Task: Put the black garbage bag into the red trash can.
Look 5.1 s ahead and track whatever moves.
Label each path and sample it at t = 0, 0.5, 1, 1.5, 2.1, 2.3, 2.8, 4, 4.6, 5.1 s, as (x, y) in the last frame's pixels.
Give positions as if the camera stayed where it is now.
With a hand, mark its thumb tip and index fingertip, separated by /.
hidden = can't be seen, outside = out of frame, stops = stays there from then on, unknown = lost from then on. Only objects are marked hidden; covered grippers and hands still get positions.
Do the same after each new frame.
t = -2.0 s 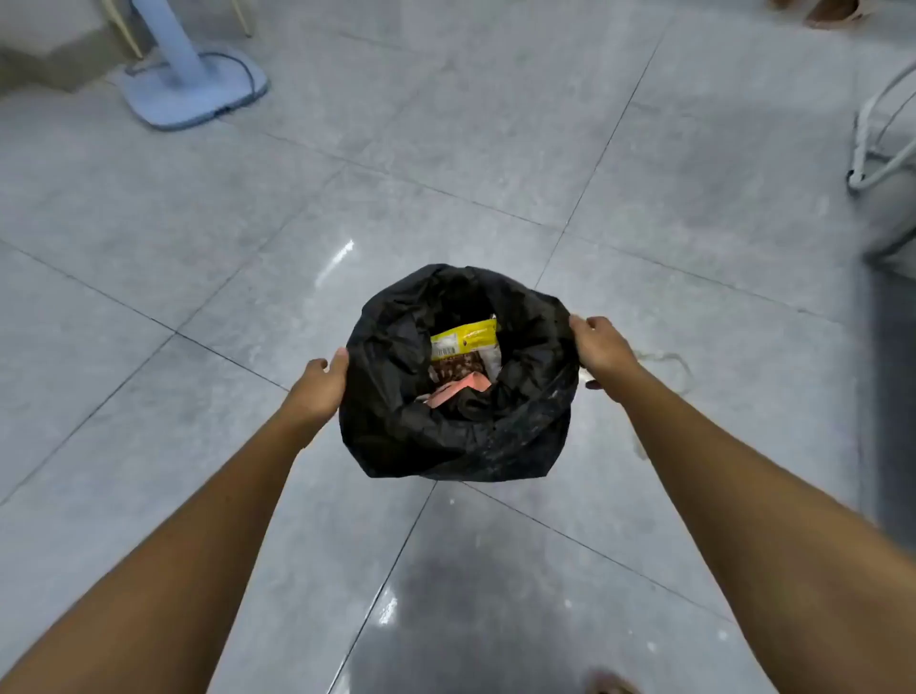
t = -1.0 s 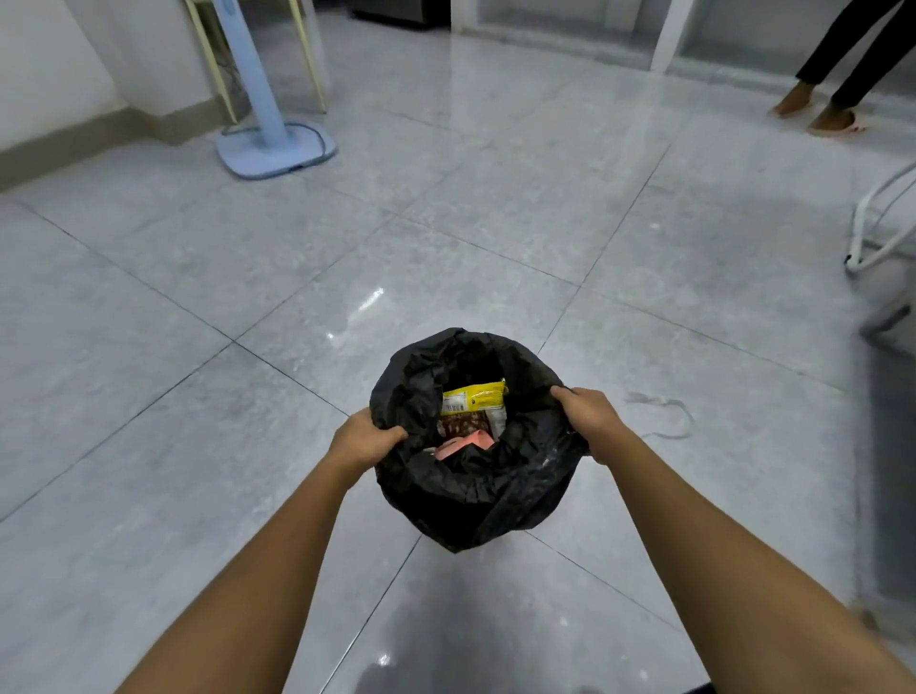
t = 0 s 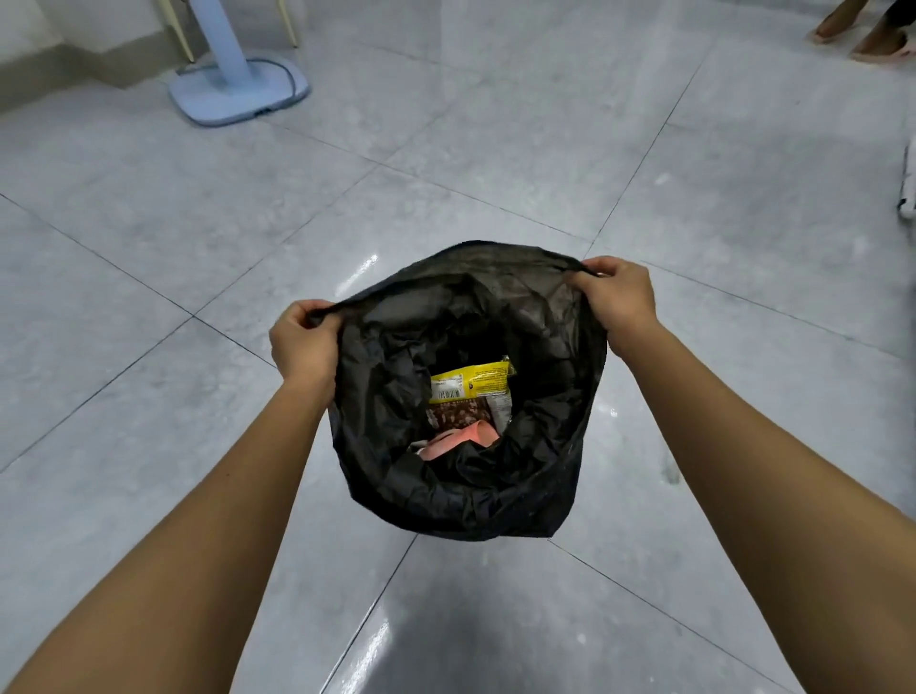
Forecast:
black garbage bag: (465, 393) (462, 399) (467, 421) (454, 446) (457, 404) (462, 387) (472, 403) (487, 416) (502, 417) (492, 411)
left hand: (340, 312)/(335, 304) (295, 367)/(264, 372) (354, 498)/(367, 505) (495, 573)/(426, 458) (198, 415)/(203, 399) (280, 409)/(173, 346) (471, 404)/(429, 346) (490, 387)/(395, 301) (503, 401)/(490, 358) (451, 356)/(432, 322)
right hand: (564, 274)/(568, 270) (601, 323)/(647, 304) (592, 467)/(611, 500) (602, 435)/(624, 450) (636, 469)/(679, 304) (560, 430)/(691, 274) (529, 370)/(529, 385) (524, 350)/(496, 373) (510, 348)/(499, 316) (498, 378)/(487, 340)

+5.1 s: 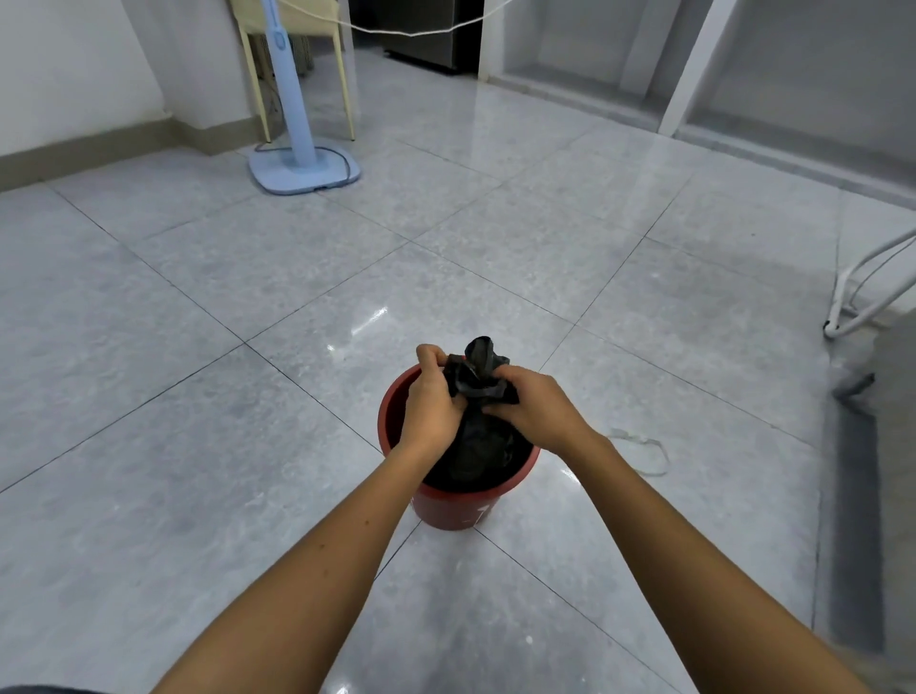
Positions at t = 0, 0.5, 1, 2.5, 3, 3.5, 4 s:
black garbage bag: (477, 426) (483, 428) (469, 426) (485, 426) (482, 438) (490, 452) (483, 439)
whitish plastic tie string: (663, 455) (663, 455) (663, 455) (663, 455) (530, 325) (522, 418) (512, 376)
left hand: (454, 388)/(446, 364) (475, 412)/(489, 379) (452, 380)/(438, 360) (495, 390)/(485, 375) (490, 432)/(480, 406) (484, 461)/(500, 432) (494, 443)/(493, 418)
right hand: (483, 405)/(479, 380) (491, 380)/(488, 396) (486, 393)/(490, 385) (607, 492)/(615, 490) (512, 354)/(497, 347) (549, 426)/(529, 440) (524, 344)/(521, 348)

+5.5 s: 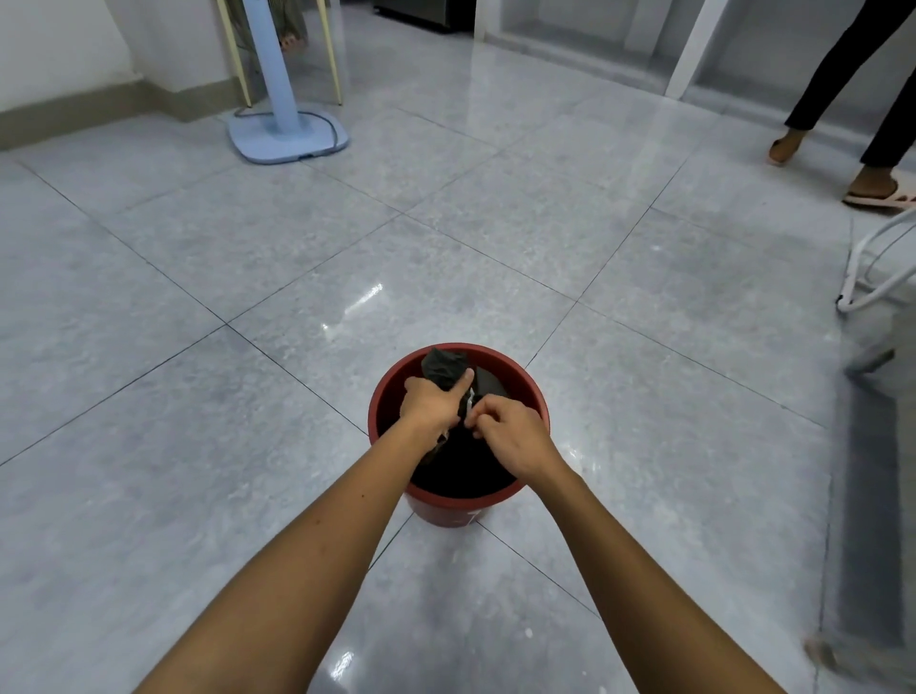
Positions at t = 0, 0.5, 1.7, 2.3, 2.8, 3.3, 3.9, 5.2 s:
black garbage bag: (461, 429) (458, 421) (461, 424) (468, 421) (471, 416) (484, 419) (500, 423) (486, 438)
whitish plastic tie string: (469, 405) (465, 429) (454, 417) (474, 390) (498, 406) (487, 411) (488, 405) (489, 384)
left hand: (468, 369)/(434, 391) (457, 394)/(452, 405) (462, 390)/(458, 387) (454, 392)/(460, 386) (450, 443)/(458, 449) (457, 427)/(460, 440) (483, 366)/(499, 384) (494, 381)/(494, 373)
right hand: (483, 416)/(464, 426) (462, 408)/(459, 420) (461, 388)/(468, 393) (495, 376)/(490, 398) (532, 383)/(529, 393) (541, 372)/(543, 379) (505, 358)/(505, 369) (505, 389)/(497, 395)

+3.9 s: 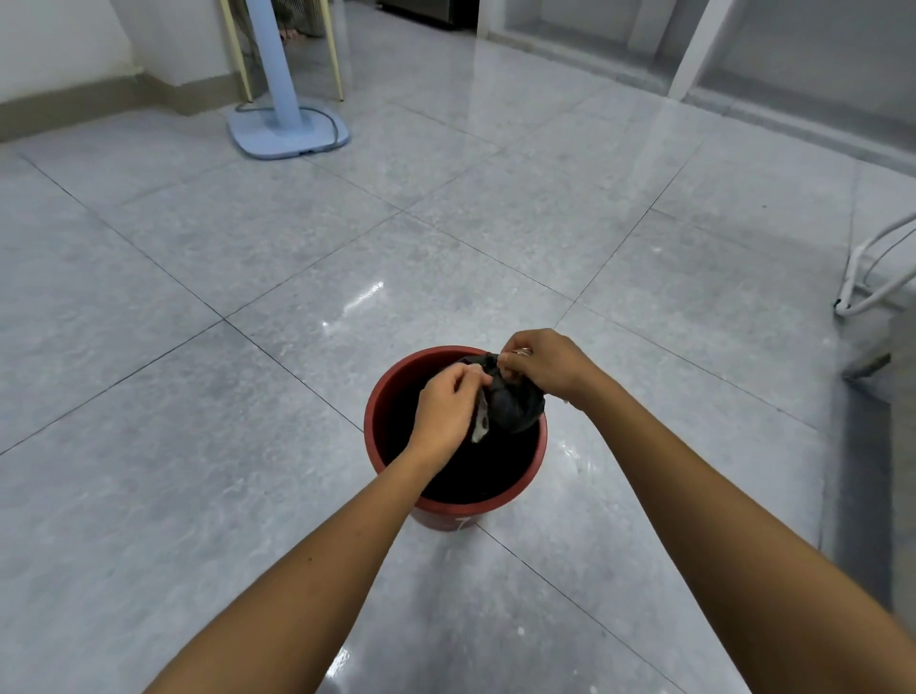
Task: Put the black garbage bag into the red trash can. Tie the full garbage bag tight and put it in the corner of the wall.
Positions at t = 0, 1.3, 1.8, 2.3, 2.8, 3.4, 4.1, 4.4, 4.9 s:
black garbage bag: (494, 422) (479, 436) (477, 444) (481, 440) (478, 423) (470, 421) (435, 95) hidden hidden
whitish plastic tie string: (482, 403) (483, 383) (481, 391) (474, 400) (486, 403) (459, 397) outside hidden hidden
left hand: (477, 365)/(493, 383) (489, 380)/(488, 372) (474, 377)/(484, 372) (489, 372)/(477, 377) (449, 406)/(452, 399) (472, 384)/(471, 364) outside unknown
right hand: (500, 357)/(499, 368) (499, 388)/(491, 394) (503, 383)/(484, 391) (486, 377)/(483, 382) (513, 391)/(516, 394) (482, 383)/(483, 375) outside unknown

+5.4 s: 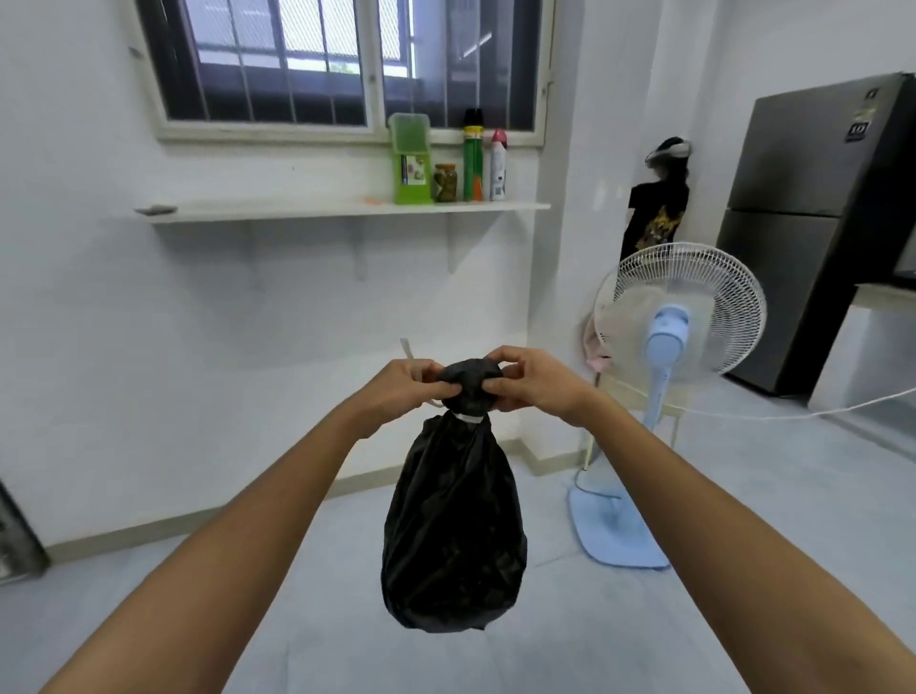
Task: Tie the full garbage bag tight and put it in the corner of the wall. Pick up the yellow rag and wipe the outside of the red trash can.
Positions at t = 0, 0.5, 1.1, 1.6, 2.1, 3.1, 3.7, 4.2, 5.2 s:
black garbage bag: (455, 515) (450, 409) (454, 395) (471, 442) (475, 459) (476, 469) stops
whitish plastic tie string: (467, 418) (437, 339) (447, 330) (469, 395) (469, 424) (467, 436) (467, 436) hidden hidden
left hand: (459, 388)/(456, 387) (430, 333)/(431, 331) (442, 329)/(443, 327) (464, 393)/(464, 391) (466, 423)/(466, 422) (467, 375)/(465, 365) (467, 324)/(469, 313) (467, 367)/(480, 359) outside
right hand: (483, 389)/(480, 378) (453, 330)/(447, 324) (460, 331)/(457, 326) (482, 396)/(475, 390) (479, 422)/(474, 420) (486, 371)/(491, 363) (491, 328)/(501, 318) (491, 379)/(511, 371) unknown

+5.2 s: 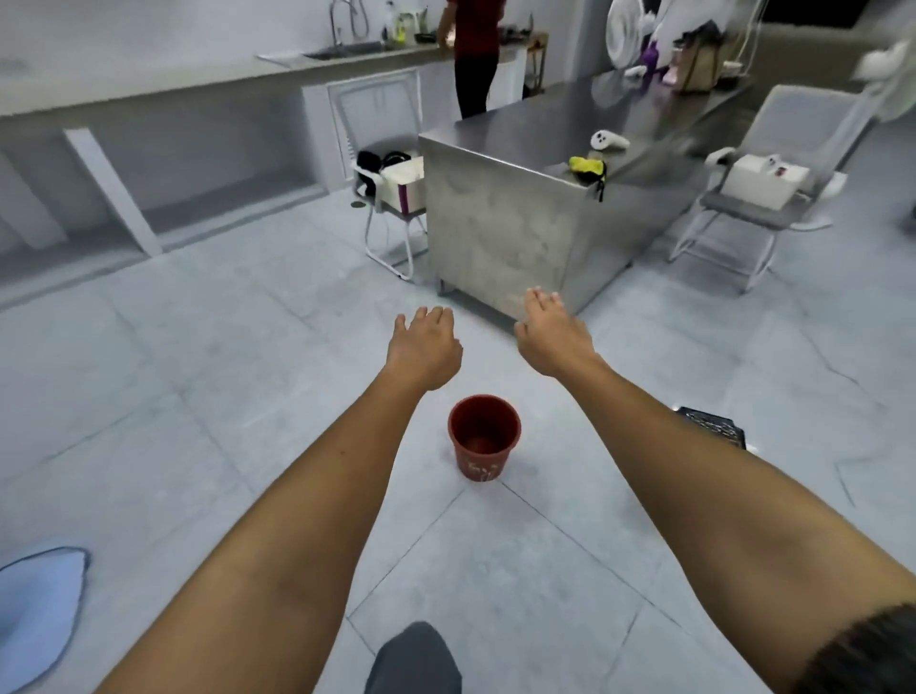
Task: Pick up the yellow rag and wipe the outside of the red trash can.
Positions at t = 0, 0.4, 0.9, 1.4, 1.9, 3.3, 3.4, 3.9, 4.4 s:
yellow rag with black trim: (587, 169) (587, 169) (587, 169) (587, 169) (584, 179) (545, 255) (538, 275) (500, 370) (477, 427)
left hand: (450, 337)/(442, 306) (488, 238)/(481, 225) (531, 184)/(521, 177) (561, 163)/(550, 162) (577, 164)/(570, 159) (539, 236)/(534, 241) (542, 266)/(530, 265) (499, 360)/(499, 360) (480, 423)/(469, 430)
right hand: (524, 321)/(532, 289) (545, 226)/(553, 206) (579, 174)/(582, 164) (591, 146)/(594, 150) (591, 159)/(582, 161) (543, 226)/(540, 230) (542, 250)/(535, 250) (501, 352)/(503, 353) (479, 408)/(471, 416)

